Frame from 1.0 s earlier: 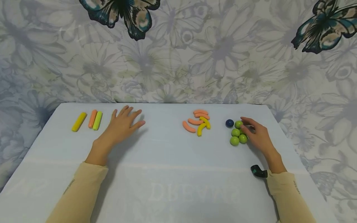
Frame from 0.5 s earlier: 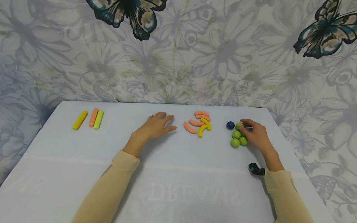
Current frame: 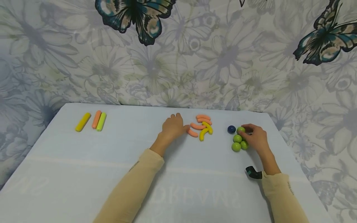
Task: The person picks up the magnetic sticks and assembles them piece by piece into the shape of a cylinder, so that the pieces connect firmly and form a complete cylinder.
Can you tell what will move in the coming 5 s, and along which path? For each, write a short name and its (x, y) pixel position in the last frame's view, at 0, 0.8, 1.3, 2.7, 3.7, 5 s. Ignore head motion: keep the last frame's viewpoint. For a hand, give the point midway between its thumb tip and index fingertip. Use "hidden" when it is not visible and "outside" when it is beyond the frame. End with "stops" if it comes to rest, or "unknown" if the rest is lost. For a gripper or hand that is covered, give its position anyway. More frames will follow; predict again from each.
pink curved magnetic stick: (192, 133) (189, 135) (187, 136) (162, 124) (163, 124) (156, 120)
green magnetic ball: (241, 131) (242, 128) (241, 124) (177, 122) (173, 123) (165, 117)
left hand: (179, 122) (182, 129) (182, 130) (159, 124) (159, 125) (153, 121)
right hand: (236, 129) (238, 126) (236, 123) (172, 122) (178, 119) (231, 132)

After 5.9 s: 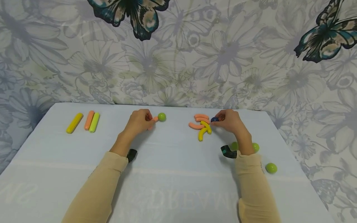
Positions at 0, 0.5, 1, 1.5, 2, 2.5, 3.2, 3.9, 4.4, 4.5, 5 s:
pink curved magnetic stick: (153, 121) (154, 122) (159, 126) stops
dark blue magnetic ball: (215, 121) (180, 129) (167, 134) stops
green magnetic ball: (234, 146) (234, 146) (234, 146) (234, 146) (234, 146) (234, 146) (234, 146) (232, 142) (224, 124) stops
green magnetic ball: (245, 142) (245, 142) (245, 142) (245, 142) (245, 142) (245, 142) (245, 142) (237, 141) (233, 129) (232, 127) (229, 120)
green magnetic ball: (255, 147) (265, 157) stops
green magnetic ball: (271, 168) (271, 168) (271, 168) (271, 168) (271, 168) (271, 168) (284, 180) (240, 150) (236, 138) (235, 136) (232, 127)
left hand: (150, 121) (150, 121) (154, 123) stops
right hand: (209, 121) (175, 130) (162, 135) (160, 135) (204, 142) (292, 184) (273, 173) (226, 137) (219, 122) stops

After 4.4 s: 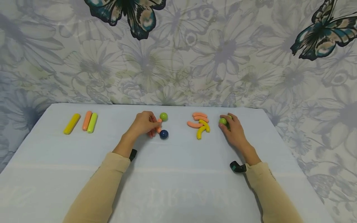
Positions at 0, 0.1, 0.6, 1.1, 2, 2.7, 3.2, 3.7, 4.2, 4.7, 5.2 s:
green magnetic ball: (163, 116) (164, 117) (164, 117) (163, 117) (164, 117) (169, 120) (170, 123) (171, 123) (171, 122) (165, 118) (159, 115)
pink curved magnetic stick: (194, 126) (194, 126) (194, 126) (194, 126) (191, 126) (186, 125) (180, 129) (181, 129) (180, 128) (176, 122) (170, 117)
green magnetic ball: (232, 129) (231, 127) (228, 119) stops
green magnetic ball: (234, 135) (233, 133) (230, 125) (232, 132) (236, 144) stops
right hand: (217, 121) (217, 120) (217, 118) (208, 118) (183, 126) (177, 124) (173, 123) (172, 124) (176, 123) (198, 120) (200, 124)

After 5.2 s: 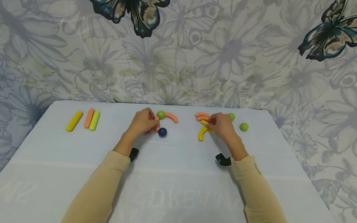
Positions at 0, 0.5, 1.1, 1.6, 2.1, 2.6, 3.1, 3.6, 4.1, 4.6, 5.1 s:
green magnetic ball: (161, 115) (161, 115) (163, 115) (167, 117) stops
pink curved magnetic stick: (172, 116) (173, 118) (175, 118) (178, 121) stops
yellow curved magnetic stick: (207, 125) (208, 123) (185, 132) (178, 138) stops
green magnetic ball: (223, 122) (223, 122) (223, 122) (223, 122) (223, 122) (223, 122) (223, 122) (223, 122) (220, 120) (195, 126) (188, 130)
right hand: (202, 124) (201, 123) (180, 134) (171, 140) (172, 140) (172, 139) (184, 132) (216, 118) (214, 119) (189, 126) (182, 131)

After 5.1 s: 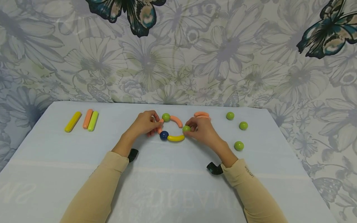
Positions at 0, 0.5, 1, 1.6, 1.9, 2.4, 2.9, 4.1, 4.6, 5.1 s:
green magnetic ball: (166, 117) (167, 118) (167, 118) (167, 118) (168, 118) (171, 119) (172, 117) stops
dark blue magnetic ball: (164, 135) (165, 136) (166, 137) (166, 136) (166, 137) (163, 136) (162, 134) (159, 130) stops
yellow curved magnetic stick: (176, 139) (178, 139) (178, 140) (178, 138) (179, 137) (176, 139) (174, 139) (169, 138) stops
right hand: (180, 130) (178, 130) (178, 127) (176, 138) (176, 136) (176, 137) (173, 136) (172, 131) stops

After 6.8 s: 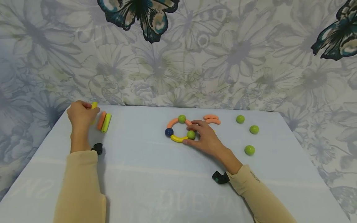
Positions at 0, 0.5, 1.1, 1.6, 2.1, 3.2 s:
pink curved magnetic stick: (172, 122) (172, 122) (172, 122) (172, 122) (174, 119) (183, 131)
green magnetic ball: (182, 119) (182, 119) (182, 119) (182, 119) (184, 120) (191, 140)
dark blue magnetic ball: (169, 133) (169, 133) (169, 133) (170, 132) (166, 125) (173, 130)
pink curved magnetic stick: (189, 123) (189, 123) (189, 123) (189, 123) (188, 128) (185, 151)
yellow curved magnetic stick: (178, 140) (178, 140) (178, 140) (178, 140) (170, 136) (166, 141)
yellow straight magnetic stick: (119, 118) (155, 114) (167, 122) (168, 121) (163, 114) (173, 121)
green magnetic ball: (191, 135) (191, 135) (191, 135) (191, 135) (181, 138) (172, 150)

